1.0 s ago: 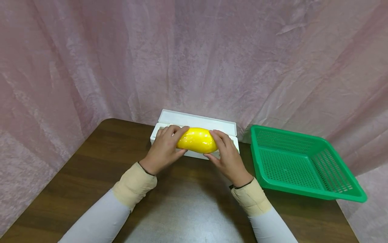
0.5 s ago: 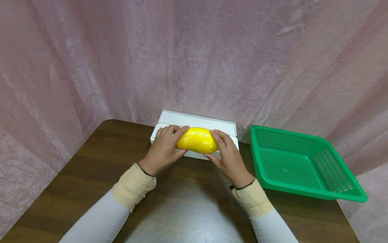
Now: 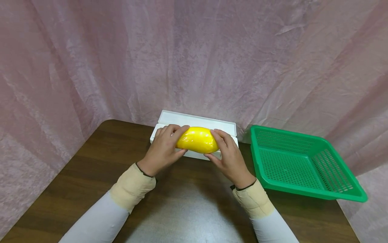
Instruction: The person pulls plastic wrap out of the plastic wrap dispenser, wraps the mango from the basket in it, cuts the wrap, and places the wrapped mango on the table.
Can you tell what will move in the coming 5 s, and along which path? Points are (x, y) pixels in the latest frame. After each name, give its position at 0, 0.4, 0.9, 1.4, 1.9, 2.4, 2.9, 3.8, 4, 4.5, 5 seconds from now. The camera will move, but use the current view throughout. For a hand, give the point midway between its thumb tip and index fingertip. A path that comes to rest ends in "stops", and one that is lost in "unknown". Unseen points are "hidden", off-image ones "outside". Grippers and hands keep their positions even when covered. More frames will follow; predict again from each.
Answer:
yellow mango: (197, 140) (197, 140) (197, 139) (198, 139) (198, 139) (198, 138) (198, 139) (199, 139) (199, 140) (199, 142) (198, 148)
right hand: (206, 143) (207, 143) (208, 143) (208, 143) (209, 143) (209, 143) (210, 144) (211, 145) (211, 145) (210, 147) (208, 152)

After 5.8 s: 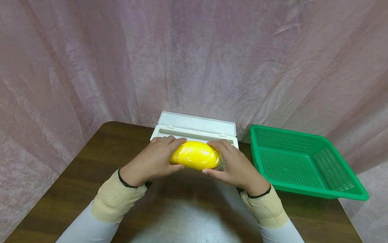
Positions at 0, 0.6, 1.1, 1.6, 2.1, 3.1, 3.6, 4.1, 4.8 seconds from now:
yellow mango: (195, 155) (194, 161) (194, 164) (193, 166) (195, 166) (195, 162) (196, 160) (196, 156) (194, 149)
left hand: (183, 154) (181, 160) (181, 165) (181, 165) (192, 164) (187, 160) (184, 159) (185, 156) (184, 149)
right hand: (203, 158) (201, 163) (199, 166) (198, 167) (198, 167) (198, 162) (200, 155) stops

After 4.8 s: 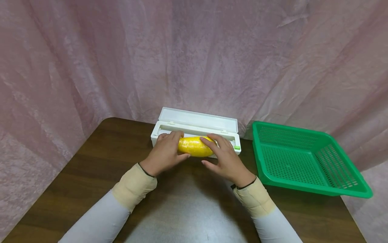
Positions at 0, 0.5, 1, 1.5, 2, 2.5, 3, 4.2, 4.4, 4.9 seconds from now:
yellow mango: (196, 146) (197, 144) (196, 142) (196, 141) (196, 139) (195, 138) (195, 140) (197, 138) stops
left hand: (185, 146) (193, 147) (191, 146) (184, 140) (181, 136) (180, 135) stops
right hand: (200, 150) (200, 147) (204, 144) (205, 143) (205, 141) (207, 141) (206, 141) (210, 141) stops

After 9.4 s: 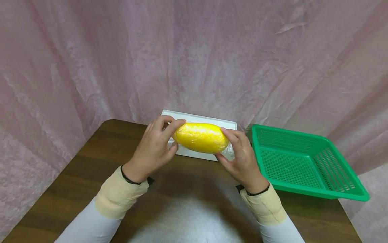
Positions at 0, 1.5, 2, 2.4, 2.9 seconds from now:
yellow mango: (199, 138) (197, 150) (196, 155) (194, 160) (193, 164)
clear plastic wrap sheet: (201, 141) (198, 150) (197, 153) (196, 157) (194, 158)
left hand: (178, 132) (178, 145) (176, 150) (175, 157) (176, 161)
right hand: (216, 142) (212, 153) (209, 157) (206, 163) (203, 167)

